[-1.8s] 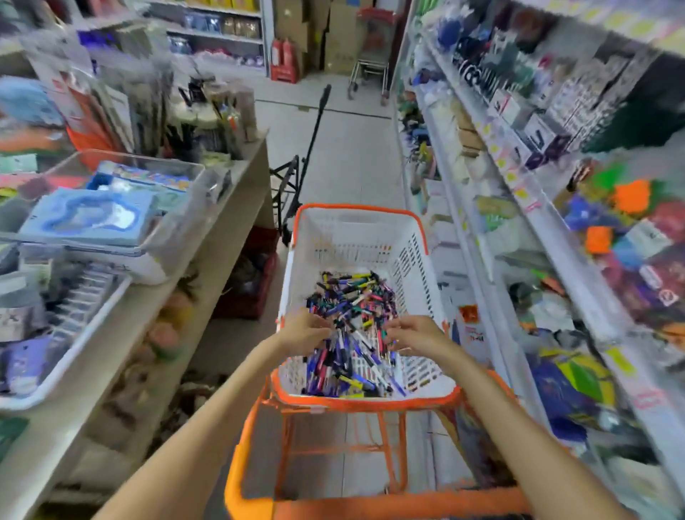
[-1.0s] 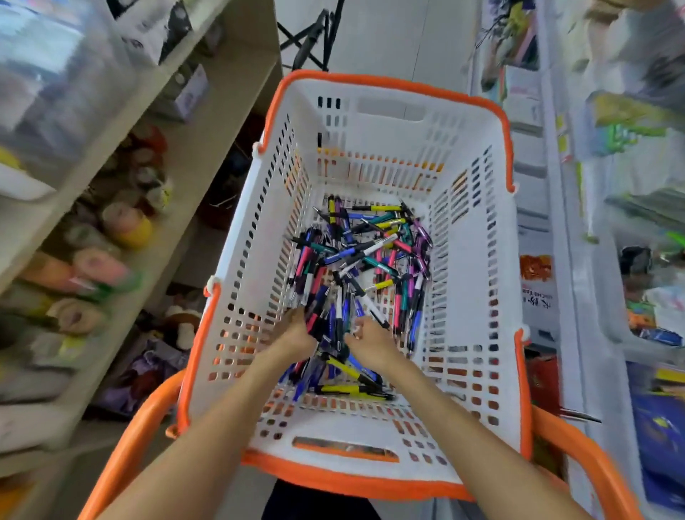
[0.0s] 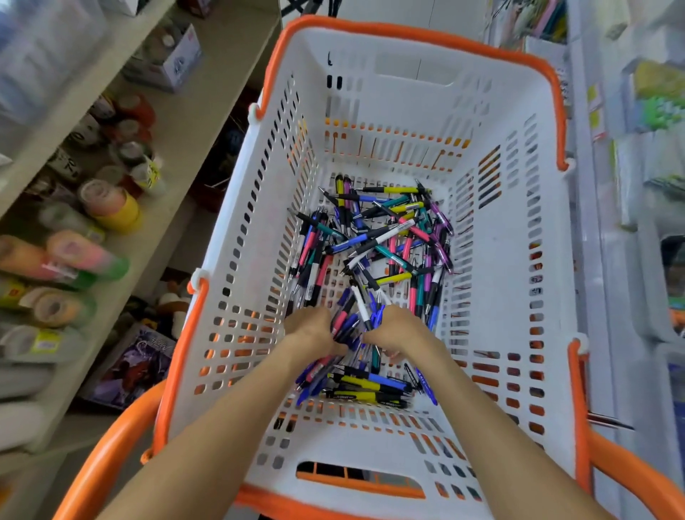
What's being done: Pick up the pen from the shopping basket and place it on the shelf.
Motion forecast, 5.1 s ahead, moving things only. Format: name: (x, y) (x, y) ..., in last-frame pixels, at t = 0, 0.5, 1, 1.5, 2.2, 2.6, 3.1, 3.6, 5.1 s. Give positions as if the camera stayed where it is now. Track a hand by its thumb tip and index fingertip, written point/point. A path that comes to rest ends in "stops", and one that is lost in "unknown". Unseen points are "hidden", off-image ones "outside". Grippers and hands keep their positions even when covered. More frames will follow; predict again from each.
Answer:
bunch of mostly blue pens: (337, 327) (323, 318) (363, 311) (360, 303) (347, 291) (335, 266) (336, 264) (336, 261) (348, 261)
left hand: (352, 346)/(326, 336) (349, 310)/(330, 317) (391, 301)/(398, 305) (389, 328)/(372, 324) (383, 276)/(387, 287) (349, 257)/(357, 229) (348, 264)/(368, 223) (366, 271)/(368, 224) (371, 245)/(368, 256)
right hand: (363, 336)/(379, 334) (379, 316)/(392, 330) (391, 230)/(362, 255) (386, 243)/(368, 252) (386, 234)/(377, 250) (356, 277)/(364, 276) (355, 276)/(344, 279) (356, 280)/(344, 280) (368, 254)/(325, 289)

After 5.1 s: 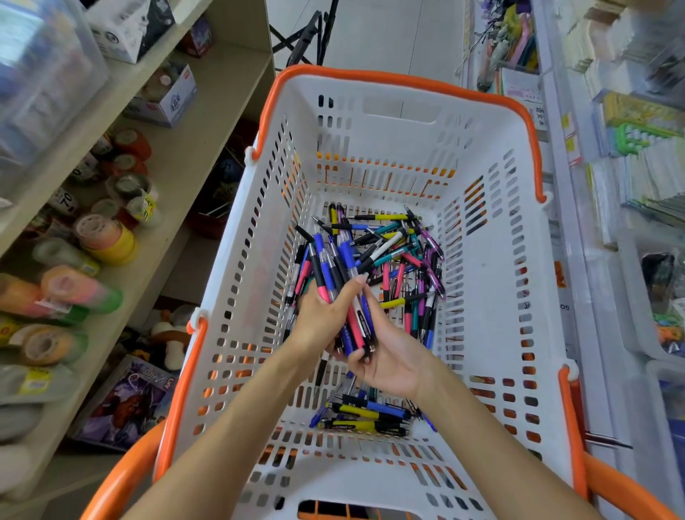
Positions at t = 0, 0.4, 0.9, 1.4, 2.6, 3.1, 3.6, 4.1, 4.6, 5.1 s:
bunch of mostly blue pens: (341, 292) (341, 292) (364, 277) (385, 347) (353, 393) (334, 372) hidden hidden hidden hidden
left hand: (363, 275)/(361, 286) (367, 277)/(373, 297) (339, 220)/(317, 230) (403, 352)/(400, 366) (394, 428)/(375, 433) (387, 400)/(367, 376) unknown
right hand: (360, 285)/(320, 320) (356, 286)/(338, 314) (377, 271)/(373, 290) (368, 317)/(378, 321) (342, 323)/(333, 331) (314, 362)/(293, 357) unknown

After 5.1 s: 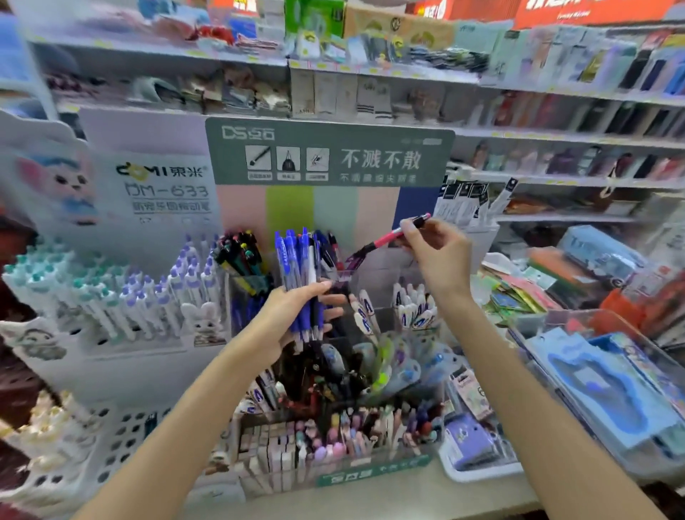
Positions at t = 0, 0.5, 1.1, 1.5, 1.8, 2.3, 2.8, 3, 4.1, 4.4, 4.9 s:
bunch of mostly blue pens: (301, 285) (290, 272) (290, 278) (300, 280) (326, 284) (321, 281) (275, 266) (280, 272) (281, 276) (264, 271) (282, 270)
pink pen with black grip: (385, 239) (328, 258) (339, 253) (341, 252) (341, 252) (341, 252) (341, 252) (341, 252) (341, 252) hidden hidden
white pen with black grip: (311, 281) (302, 271) (303, 276) (314, 274) (343, 278) (371, 233) (341, 257) (337, 260) (340, 254) stops
pink pen with black grip: hidden hidden hidden hidden hidden hidden hidden (291, 255) (375, 216) (340, 251) (331, 254)
left hand: (331, 282)/(335, 284) (319, 267)/(327, 270) (320, 270)/(328, 273) (330, 274)/(338, 273) (358, 275)/(371, 287) (347, 268)/(358, 277) (301, 250)/(306, 259) (304, 257)/(314, 262) (304, 265)/(312, 267) (286, 258)/(298, 257) (306, 259)/(315, 260)
right hand: (403, 224)/(402, 228) (333, 246)/(345, 230) (333, 247)/(343, 239) (338, 244)/(350, 232) (339, 252)/(341, 255) (386, 197)/(381, 198) (337, 237)/(337, 232) (330, 242)/(337, 235) (401, 190)/(399, 187) (339, 229)/(337, 228) (330, 240)/(331, 234)

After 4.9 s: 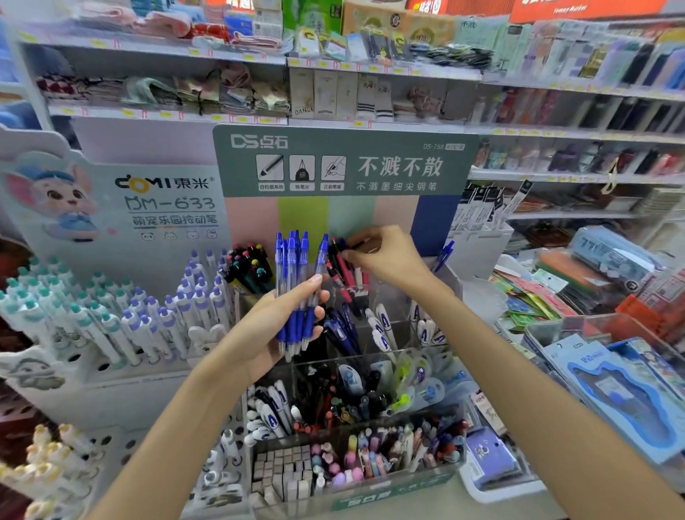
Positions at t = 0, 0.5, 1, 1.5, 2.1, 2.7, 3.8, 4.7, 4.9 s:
bunch of mostly blue pens: (298, 289) (401, 299) (388, 297) (390, 298) (386, 298) (391, 300) (387, 298) (371, 302) (370, 303)
blue ballpoint pen: hidden (435, 285) (487, 246) (448, 266) (448, 266) hidden hidden hidden hidden
blue ballpoint pen: hidden hidden hidden hidden (487, 238) (451, 267) hidden hidden hidden
blue ballpoint pen: hidden hidden hidden hidden hidden hidden hidden (472, 226) (447, 230)
left hand: (324, 277)/(332, 277) (428, 294)/(443, 309) (413, 292)/(419, 288) (413, 285)/(417, 292) (414, 288)/(421, 292) (407, 286)/(410, 292) (397, 285)/(406, 295) (381, 286)/(397, 286) (382, 287)/(397, 285)
right hand: (346, 253)/(346, 246) (424, 263)/(421, 265) (498, 230)/(499, 224) (450, 238)/(468, 242) (505, 213)/(499, 220) (454, 232)/(476, 243) (437, 253)/(454, 257) (487, 214)/(485, 213) (461, 206)/(464, 211)

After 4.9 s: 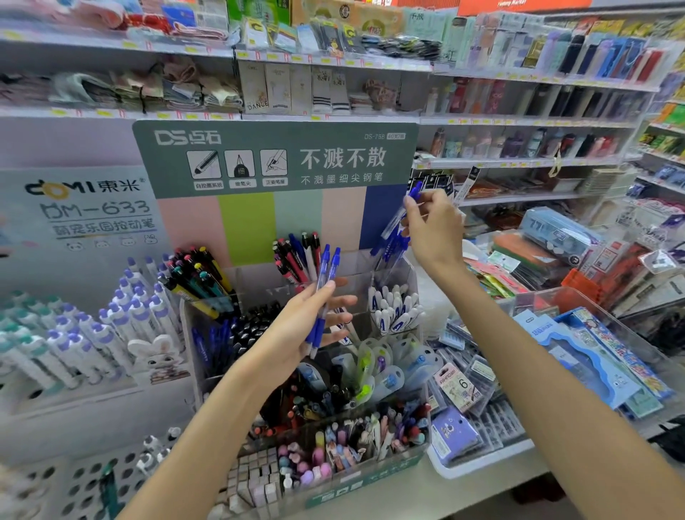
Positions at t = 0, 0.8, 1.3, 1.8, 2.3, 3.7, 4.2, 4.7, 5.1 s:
bunch of mostly blue pens: (322, 298) (328, 280) hidden hidden hidden hidden hidden hidden hidden
blue ballpoint pen: (396, 219) (386, 247) hidden hidden hidden hidden hidden hidden hidden
blue ballpoint pen: hidden hidden (381, 246) (392, 221) (391, 244) hidden hidden hidden hidden
blue ballpoint pen: hidden hidden (405, 271) (448, 274) (454, 280) (399, 245) (391, 250) hidden hidden
left hand: (334, 280)/(349, 278) (327, 268)/(346, 274) (384, 254)/(394, 252) (395, 226)/(394, 224) (384, 251)/(402, 210) (350, 272)/(362, 235) (360, 272)/(365, 242) (483, 394)/(496, 375) outside
right hand: (407, 194)/(410, 199) (373, 229)/(400, 226) (420, 226)/(405, 234) (465, 235)/(449, 239) (473, 240)/(458, 244) (400, 224)/(412, 214) (398, 252)/(414, 229) (544, 417)/(539, 416) outside

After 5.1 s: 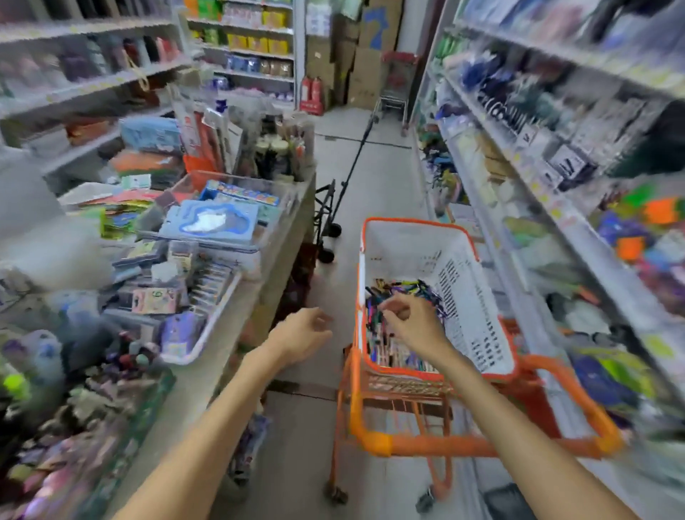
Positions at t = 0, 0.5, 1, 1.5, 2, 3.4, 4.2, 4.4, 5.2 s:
bunch of assorted pens: hidden hidden hidden (411, 299) (412, 313) (406, 316) (408, 299) (423, 306) (421, 306)
left hand: (330, 332)/(331, 320) (415, 347)/(411, 340) (404, 306)/(400, 301) (416, 312)/(404, 300) (414, 322)/(407, 320) (409, 317)/(397, 323) (421, 296)/(424, 301) (439, 304)/(442, 308) (435, 304)/(437, 314)
right hand: (385, 313)/(378, 312) (490, 350)/(485, 350) (447, 307)/(442, 308) (429, 308)/(424, 282) (427, 311)/(413, 291) (410, 328)/(414, 316) (430, 292)/(426, 301) (431, 282)/(424, 286) (429, 292)/(426, 294)

